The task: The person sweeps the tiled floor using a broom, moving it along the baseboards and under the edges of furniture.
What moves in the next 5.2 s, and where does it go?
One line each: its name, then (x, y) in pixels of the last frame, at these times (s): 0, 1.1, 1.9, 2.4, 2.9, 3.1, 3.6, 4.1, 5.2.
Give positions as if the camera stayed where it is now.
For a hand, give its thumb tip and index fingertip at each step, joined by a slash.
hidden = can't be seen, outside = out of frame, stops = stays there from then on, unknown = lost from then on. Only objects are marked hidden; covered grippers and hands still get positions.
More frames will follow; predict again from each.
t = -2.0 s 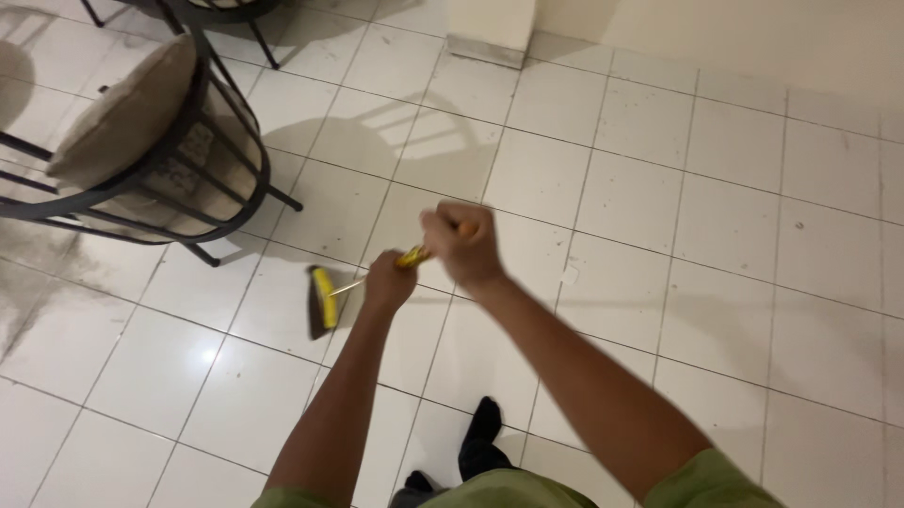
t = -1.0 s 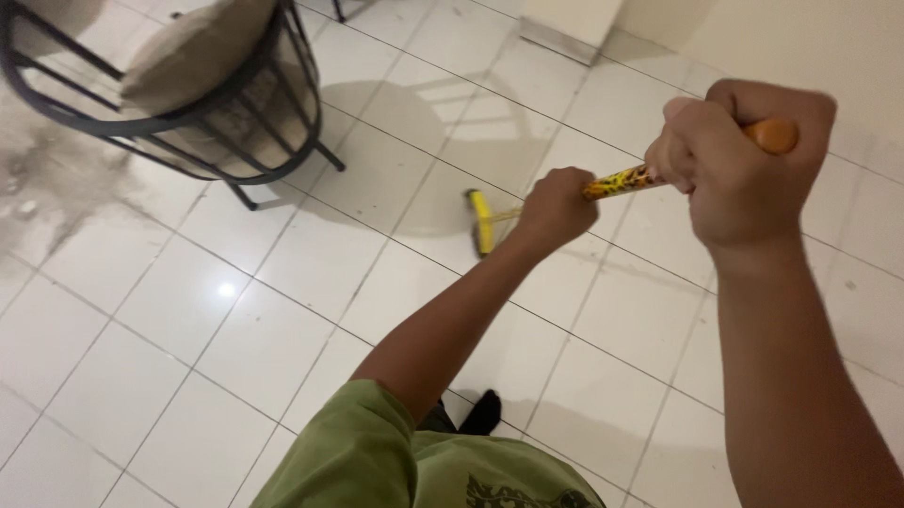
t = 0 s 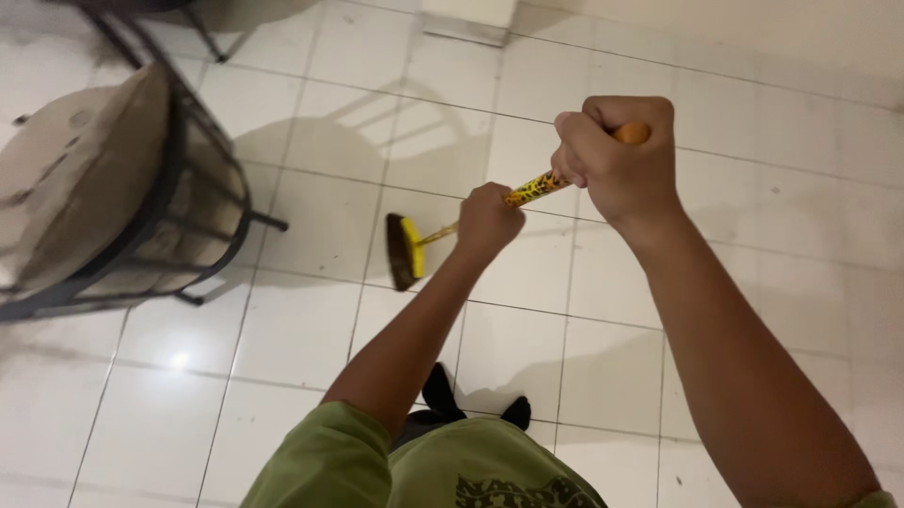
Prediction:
yellow broom with patterned handle: (518, 196) (525, 107) (709, 60) outside outside outside outside outside outside
left hand: (511, 208)/(516, 205) (509, 128)/(503, 109) (692, 91)/(680, 93) (689, 4)/(679, 15) (460, 11)/(460, 8) (440, 37)/(440, 32) outside outside outside
right hand: (571, 124)/(608, 167) (629, 39)/(630, 70) outside outside outside outside outside outside outside

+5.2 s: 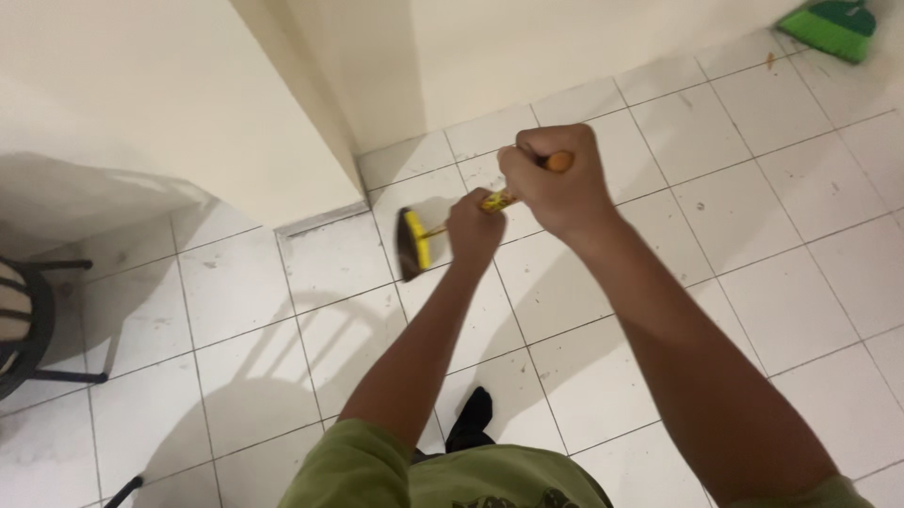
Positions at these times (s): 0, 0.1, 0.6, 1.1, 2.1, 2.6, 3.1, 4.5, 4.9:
yellow broom with patterned handle: (490, 203) (516, 198) (535, 141) (453, 57) (551, 55) (730, 121) outside (771, 225) (844, 158)
left hand: (493, 210)/(495, 200) (521, 198)/(523, 190) (528, 154)/(533, 157) (449, 94)/(455, 94) (587, 93)/(583, 104) (753, 176)/(698, 180) outside outside outside/(880, 121)
right hand: (511, 153)/(552, 184) (530, 158)/(574, 182) (560, 73)/(598, 119) outside outside outside/(806, 32) (661, 500)/outside (724, 245)/(717, 244) (784, 138)/(779, 152)

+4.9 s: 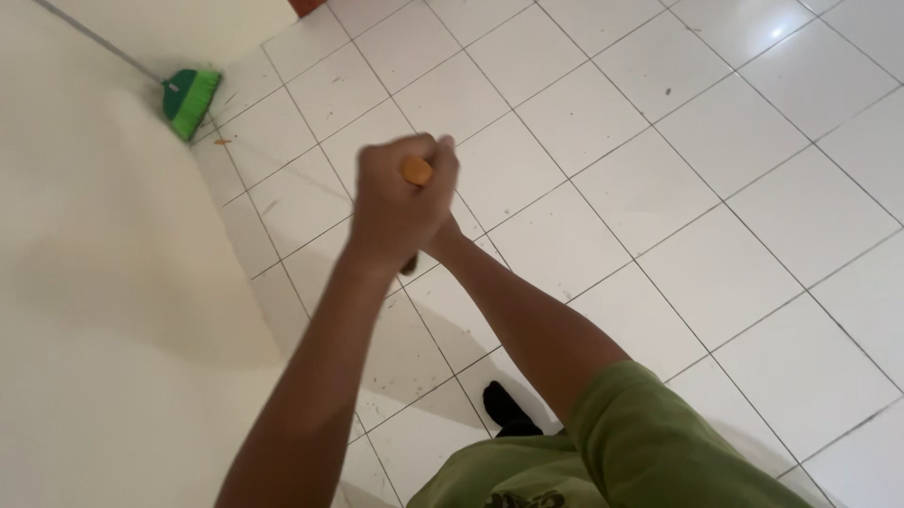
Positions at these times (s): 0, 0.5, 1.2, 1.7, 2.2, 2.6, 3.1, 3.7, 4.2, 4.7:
yellow broom with patterned handle: (417, 175) (596, 139) (716, 118) (655, 58) outside (857, 51) outside outside outside outside
left hand: (452, 147)/(421, 193) (556, 31)/(548, 69) (745, 20)/(737, 54) outside/(767, 20) outside outside outside outside outside outside
right hand: (376, 199)/(387, 198) (596, 161)/(593, 162) (686, 144)/(684, 152) (585, 105)/(587, 113) (693, 33)/(691, 39) (817, 93)/(820, 98) (696, 22)/(693, 29) outside outside outside

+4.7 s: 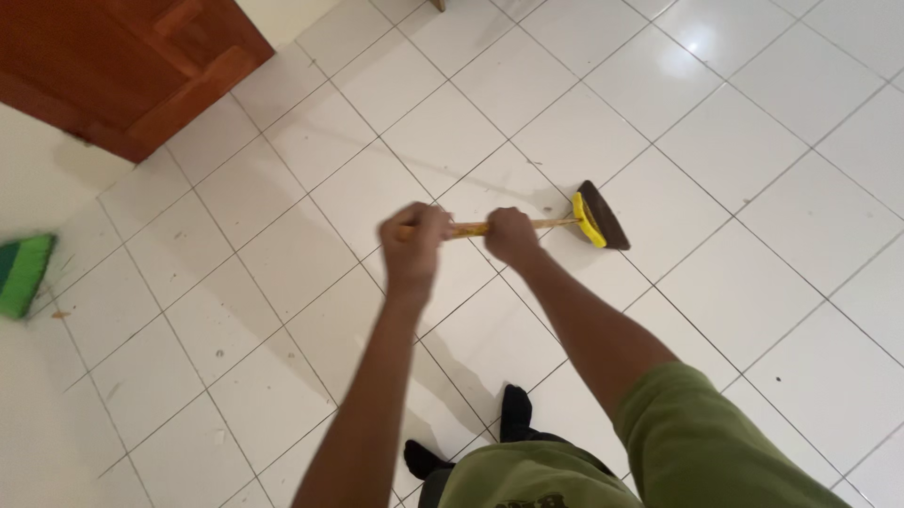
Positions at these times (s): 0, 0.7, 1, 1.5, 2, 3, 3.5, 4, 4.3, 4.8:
yellow broom with patterned handle: (480, 229) (380, 205) (347, 160) (508, 121) (371, 85) outside (550, 14) outside outside outside
left hand: (440, 213)/(448, 229) (403, 184)/(381, 215) (294, 77)/(297, 116) (461, 78)/(469, 98) (294, 13)/(302, 41) outside outside outside outside outside
right hand: (494, 231)/(491, 234) (323, 235)/(321, 241) (347, 183)/(349, 187) (528, 140)/(530, 141) (403, 113)/(406, 119) outside (553, 44)/(554, 36) outside outside outside

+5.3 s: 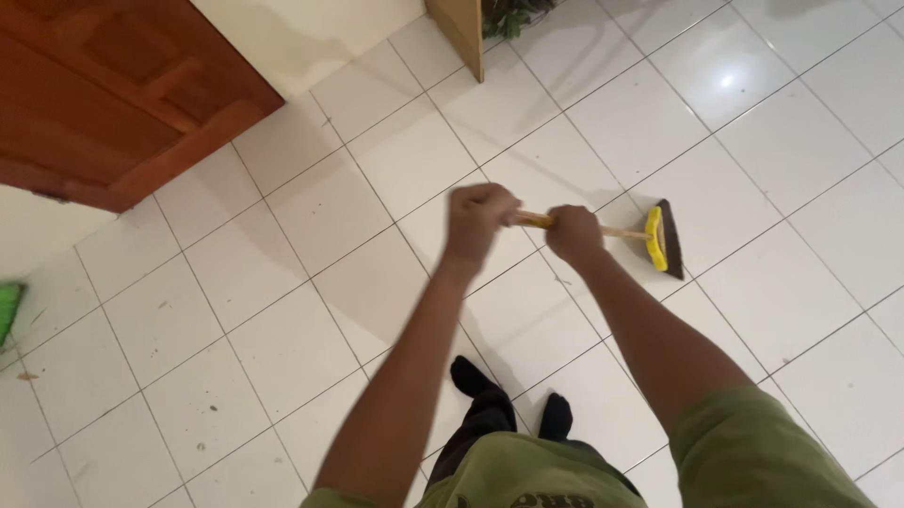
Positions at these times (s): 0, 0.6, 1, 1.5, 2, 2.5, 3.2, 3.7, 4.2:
yellow broom with patterned handle: (544, 222) (257, 212) (274, 126) (528, 33) (411, 61) (409, 94) (535, 40) (391, 58) (142, 48)
left hand: (510, 201)/(511, 218) (195, 165)/(182, 200) (321, 83)/(305, 112) outside/(502, 6) outside/(368, 1) (446, 34)/(431, 55) outside outside/(307, 2) outside
right hand: (555, 228)/(550, 229) (284, 221)/(280, 228) (298, 187)/(305, 171) (535, 65)/(524, 68) (410, 106)/(397, 113) (354, 135)/(347, 135) (539, 76)/(533, 79) (418, 97)/(414, 98) (149, 88)/(162, 88)

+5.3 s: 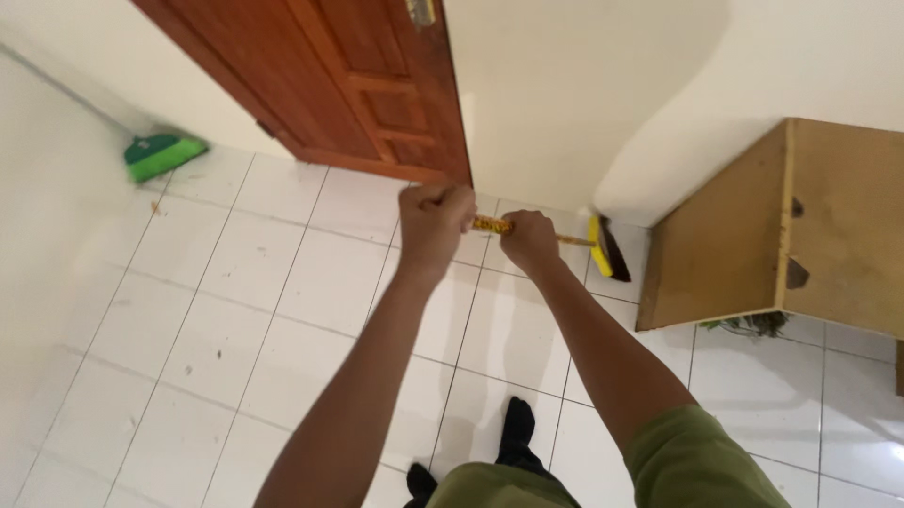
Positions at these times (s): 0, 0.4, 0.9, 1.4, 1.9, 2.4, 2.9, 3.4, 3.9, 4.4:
yellow broom with patterned handle: (501, 226) (376, 223) (319, 262) (382, 264) (225, 279) (172, 269) (44, 279) outside outside outside
left hand: (465, 198)/(456, 225) (346, 186)/(318, 216) (330, 253)/(304, 277) (313, 240)/(306, 258) (119, 238)/(98, 266) (92, 266)/(66, 274) outside outside outside (166, 471)/(190, 481)
right hand: (510, 231)/(501, 233) (385, 233)/(379, 236) (303, 254)/(294, 265) (419, 265)/(408, 261) (280, 281)/(271, 277) (205, 259)/(196, 259) (65, 305)/(63, 316) outside outside outside

